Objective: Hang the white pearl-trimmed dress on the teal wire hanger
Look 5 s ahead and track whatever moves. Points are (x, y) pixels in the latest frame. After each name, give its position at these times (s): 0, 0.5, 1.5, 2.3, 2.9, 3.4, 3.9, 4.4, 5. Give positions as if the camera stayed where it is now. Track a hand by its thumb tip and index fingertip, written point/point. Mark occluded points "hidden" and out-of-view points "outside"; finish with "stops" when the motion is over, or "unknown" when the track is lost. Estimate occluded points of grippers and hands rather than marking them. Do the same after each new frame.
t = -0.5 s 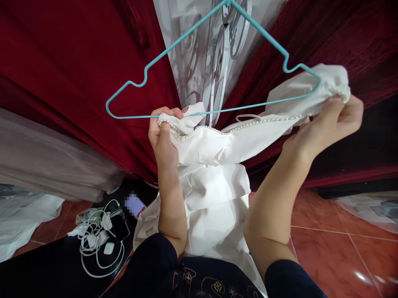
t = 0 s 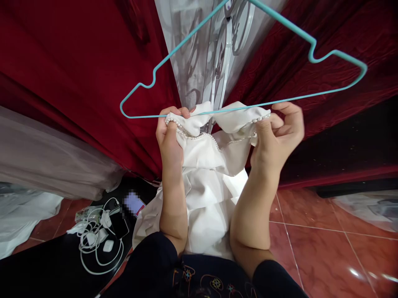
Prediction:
teal wire hanger: (215, 112) (225, 113) (234, 113) (232, 110) (209, 115) (210, 114) (213, 115) (213, 115) (215, 112)
white pearl-trimmed dress: (206, 178) (201, 178) (202, 181) (212, 177) (213, 172) (207, 175) (202, 174) (201, 174) (199, 173)
left hand: (180, 114)/(178, 116) (179, 123)/(180, 117) (142, 69)/(141, 49) (181, 106)/(182, 113) (180, 107)/(180, 116) (179, 106)/(181, 114) (183, 110)/(187, 116) (169, 118)/(161, 112) (109, 92)/(112, 72)
right hand: (260, 113)/(270, 107) (270, 106)/(263, 110) (270, 107)/(258, 112) (293, 118)/(296, 121) (341, 35)/(352, 50) (235, 133)/(227, 136) (244, 111)/(231, 114) (237, 112)/(233, 116) (226, 115)/(233, 114)

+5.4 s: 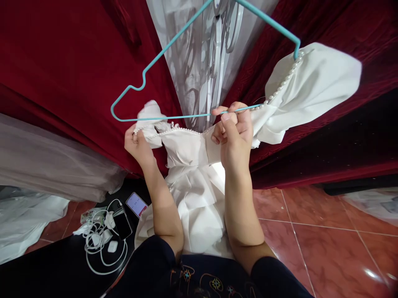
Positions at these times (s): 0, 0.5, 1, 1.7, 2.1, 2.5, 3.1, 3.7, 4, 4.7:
teal wire hanger: (205, 115) (202, 114) (189, 116) (202, 114) (214, 114) (223, 111) (230, 110) stops
white pearl-trimmed dress: (198, 178) (203, 177) (207, 176) (204, 181) (199, 182) (197, 180) (196, 180) (198, 179) (196, 181) (200, 180)
left hand: (142, 130)/(138, 126) (170, 116)/(177, 117) (160, 115)/(168, 118) (166, 114)/(172, 118) (162, 123)/(167, 124) (118, 100)/(117, 87) (152, 77)/(153, 60) (158, 98)/(145, 95) (154, 100)/(134, 89) (168, 87)/(148, 78)
right hand: (226, 111)/(229, 114) (229, 114)/(226, 113) (276, 77)/(287, 57) (287, 113)/(287, 104) (252, 106)/(248, 112) (254, 108)/(253, 110) (255, 108)/(254, 111) (256, 106)/(252, 112) (249, 106)/(247, 109) (245, 109)/(248, 112)

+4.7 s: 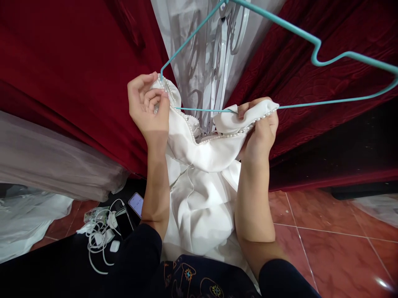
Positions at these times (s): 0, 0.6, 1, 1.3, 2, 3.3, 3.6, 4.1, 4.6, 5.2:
teal wire hanger: (231, 111) (231, 109) (213, 111) (205, 113) (202, 116) stops
white pearl-trimmed dress: (202, 182) (207, 181) (214, 176) (213, 174) (209, 176) stops
left hand: (172, 89)/(152, 80) (189, 112)/(200, 102) (180, 103)/(187, 104) (175, 105)/(183, 106) (175, 105)/(183, 108) (175, 107)/(184, 109) (175, 107)/(183, 108) (177, 108)/(183, 110) stops
right hand: (249, 111)/(252, 114) (253, 112)/(251, 111) (311, 127)/(331, 123) unknown

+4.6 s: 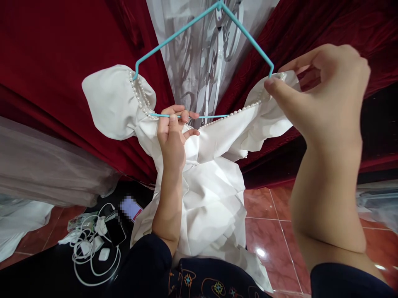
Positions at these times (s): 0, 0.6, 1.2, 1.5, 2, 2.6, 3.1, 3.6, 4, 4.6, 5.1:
teal wire hanger: (201, 117) (201, 117) (204, 118) (204, 118) (206, 118) (211, 116) (202, 118) (198, 114) (194, 117) (197, 116) (209, 117)
white pearl-trimmed dress: (208, 175) (207, 175) (208, 175) (202, 176) (201, 176) (192, 174) (194, 175) (200, 174) (202, 175) (207, 173) (203, 181)
left hand: (177, 109)/(183, 111) (177, 109)/(183, 111) (178, 108)/(185, 111) (179, 111)/(186, 112) (178, 127)/(185, 124) (127, 87)/(128, 77) (153, 123)/(152, 122) (159, 114)/(165, 112) (160, 117)/(167, 117) (157, 117)/(164, 115) (165, 117)/(170, 116)
right hand: (270, 89)/(280, 76) (280, 84)/(286, 78) (285, 95)/(283, 98) (211, 129)/(202, 127) (231, 118)/(223, 118) (230, 118)/(221, 121) (226, 116)/(222, 122) (225, 126)/(218, 118) (265, 98)/(303, 62) (330, 86)/(318, 84) (242, 124)/(256, 107)

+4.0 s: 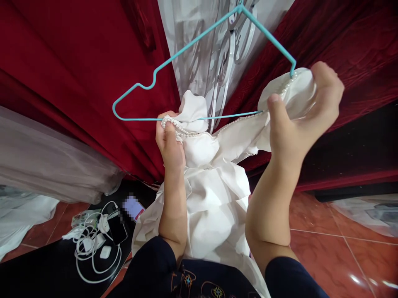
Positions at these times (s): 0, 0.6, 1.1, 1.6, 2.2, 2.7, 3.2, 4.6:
teal wire hanger: (202, 118) (205, 117) (218, 118) (222, 121) (227, 118) (233, 117) (231, 117) (210, 117)
white pearl-trimmed dress: (208, 178) (213, 176) (209, 183) (203, 188) (199, 184) (203, 183) (208, 183) (216, 174)
left hand: (168, 118)/(174, 118) (165, 117)/(172, 116) (172, 117)/(178, 117) (151, 128)/(154, 124) (147, 78)/(153, 49) (170, 83)/(170, 96) (199, 116)/(210, 118) (178, 99)/(183, 117)
right hand: (277, 101)/(321, 64) (347, 89)/(334, 87) (252, 127)/(267, 110) (237, 124)/(233, 122) (234, 122)/(232, 121) (236, 121)/(233, 121) (235, 121)/(232, 117) unknown

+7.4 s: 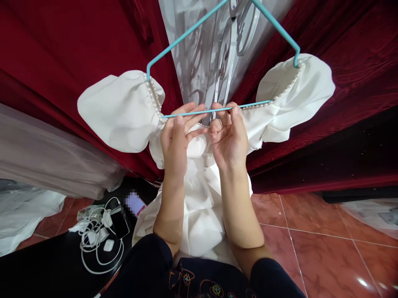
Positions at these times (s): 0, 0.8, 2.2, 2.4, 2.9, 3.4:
teal wire hanger: (211, 110) (215, 113) (205, 114) (211, 114) (227, 115) (227, 116)
white pearl-trimmed dress: (202, 174) (197, 176) (211, 175) (211, 178) (209, 184) (205, 185)
left hand: (181, 114)/(194, 114) (118, 96)/(118, 82) (160, 102)/(167, 109) (166, 106)/(171, 111) (172, 108)/(177, 112) (138, 122)/(135, 116)
right hand: (238, 106)/(225, 110) (226, 112)/(227, 115) (356, 88)/(351, 85) (338, 126)/(341, 121) (245, 128)/(242, 112) (238, 121)/(229, 114)

